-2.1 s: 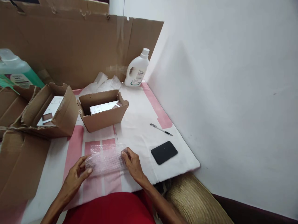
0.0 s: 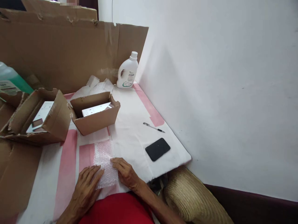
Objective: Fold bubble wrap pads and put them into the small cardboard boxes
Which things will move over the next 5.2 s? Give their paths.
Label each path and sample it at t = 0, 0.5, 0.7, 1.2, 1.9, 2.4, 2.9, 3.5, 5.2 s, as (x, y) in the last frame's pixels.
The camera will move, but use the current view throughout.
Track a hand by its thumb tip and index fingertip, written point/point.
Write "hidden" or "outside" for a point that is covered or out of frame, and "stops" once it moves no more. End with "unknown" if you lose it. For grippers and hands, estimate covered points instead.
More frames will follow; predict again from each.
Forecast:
small cardboard box: (95, 113) (95, 113) (95, 113) (95, 113) (95, 113) (95, 113) (95, 113) (95, 113) (95, 143)
bubble wrap sheet: (105, 164) (102, 166) (101, 171) (97, 166) (99, 161) (98, 158) (98, 109) (99, 114) (155, 85)
left hand: (99, 183)/(104, 171) (88, 184)/(99, 177) (85, 185)/(93, 178) (83, 170)/(81, 165) (98, 175)/(96, 159) (83, 165)/(90, 162) (83, 107)/(88, 108) (92, 111)/(92, 112) (74, 154)/(64, 140)
right hand: (118, 168)/(110, 167) (106, 178)/(106, 174) (117, 168)/(112, 163) (116, 156)/(116, 161) (100, 173)/(101, 155) (107, 152)/(109, 155) (105, 102)/(108, 106) (103, 108)/(103, 106) (125, 143)/(125, 127)

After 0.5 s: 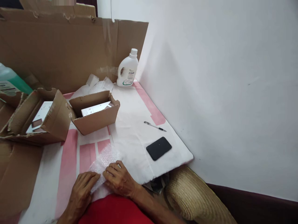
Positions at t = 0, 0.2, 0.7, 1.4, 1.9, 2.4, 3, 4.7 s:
small cardboard box: (94, 113) (94, 113) (94, 113) (94, 113) (94, 113) (94, 113) (94, 113) (92, 144)
bubble wrap sheet: (102, 166) (102, 170) (98, 165) (100, 160) (99, 157) (97, 108) (99, 113) (156, 83)
left hand: (88, 184)/(100, 176) (86, 184)/(93, 178) (84, 170)/(81, 165) (99, 175)/(96, 159) (82, 165)/(89, 162) (82, 107)/(87, 108) (91, 110)/(91, 111) (72, 155)/(63, 140)
right hand: (106, 178)/(106, 174) (118, 168)/(112, 162) (116, 155)/(117, 160) (101, 172)/(101, 154) (107, 152)/(108, 154) (104, 101)/(107, 105) (102, 107)/(103, 106) (124, 143)/(125, 127)

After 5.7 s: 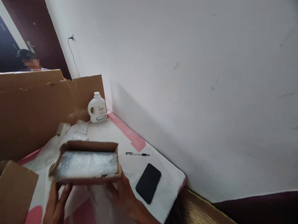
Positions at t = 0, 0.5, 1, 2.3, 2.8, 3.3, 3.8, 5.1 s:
small cardboard box: (86, 164) (124, 123) (124, 119) (124, 121) stops
small cardboard box with torn flap: (16, 190) (16, 190) (16, 190) (16, 190) outside (57, 195) (52, 193) (52, 193)
bubble wrap sheet: hidden hidden hidden (71, 145) (71, 145) (71, 145) (69, 145) outside
right hand: (103, 193)/(104, 171) (130, 135)/(133, 129) (127, 131)/(132, 127) (24, 157)/(22, 165) (52, 187)/(54, 178) (92, 160)/(88, 162) (77, 140)/(75, 140) (83, 220)/outside

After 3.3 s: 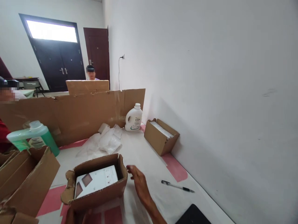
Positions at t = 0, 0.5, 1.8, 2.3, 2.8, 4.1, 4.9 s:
bubble wrap sheet: (110, 142) (108, 143) outside outside outside outside outside
left hand: (87, 190)/(78, 179) (80, 171)/(76, 168) outside/(98, 217) outside outside outside outside
right hand: (130, 166)/(124, 166) (114, 141)/(112, 140) outside (151, 217)/(145, 223) outside outside outside

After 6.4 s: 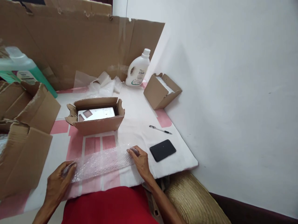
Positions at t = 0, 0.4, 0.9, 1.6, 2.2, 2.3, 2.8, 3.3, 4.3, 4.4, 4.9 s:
bubble wrap sheet: (101, 163) (99, 162) (101, 160) (107, 155) (120, 150) (121, 149) (127, 145) (130, 140) (132, 135) stops
left hand: (75, 165)/(73, 165) (76, 168)/(71, 157) (88, 181)/(88, 163) (85, 180)/(90, 177) (101, 176)/(105, 166) (101, 172)/(106, 165) (115, 156)/(114, 149) (119, 152)/(117, 142) (125, 142)/(121, 133) (126, 144)/(125, 135) (128, 154)/(132, 141)
right hand: (128, 149)/(131, 154) (126, 148)/(131, 141) (114, 168)/(117, 148) (122, 157)/(122, 160) (113, 177)/(111, 174) (111, 176)/(111, 175) (128, 156)/(129, 163) (133, 147)/(133, 144) (138, 128)/(139, 125) (141, 128)/(142, 125) (129, 157)/(131, 143)

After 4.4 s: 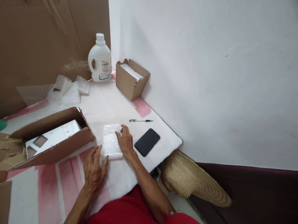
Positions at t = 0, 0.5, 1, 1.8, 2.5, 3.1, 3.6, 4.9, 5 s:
small cardboard box with torn flap: (50, 139) (50, 139) (50, 139) (50, 139) (50, 139) (50, 139) (50, 139) (52, 150) (46, 158)
bubble wrap sheet: (112, 141) (111, 140) (111, 144) (114, 153) (112, 162) (11, 136) (56, 134) (55, 147) (55, 147)
left hand: (106, 156)/(102, 146) (112, 165)/(111, 150) (107, 162)/(110, 160) (109, 149)/(107, 147) (110, 171)/(104, 158) (5, 146)/(7, 131) (57, 142)/(60, 131) unknown
right hand: (119, 131)/(119, 126) (113, 168)/(112, 152) (119, 161)/(115, 161) (120, 145)/(118, 145) (114, 155)/(118, 156) (19, 127)/(34, 120) (58, 127)/(59, 122) (88, 146)/(96, 123) (83, 151)/(92, 126)

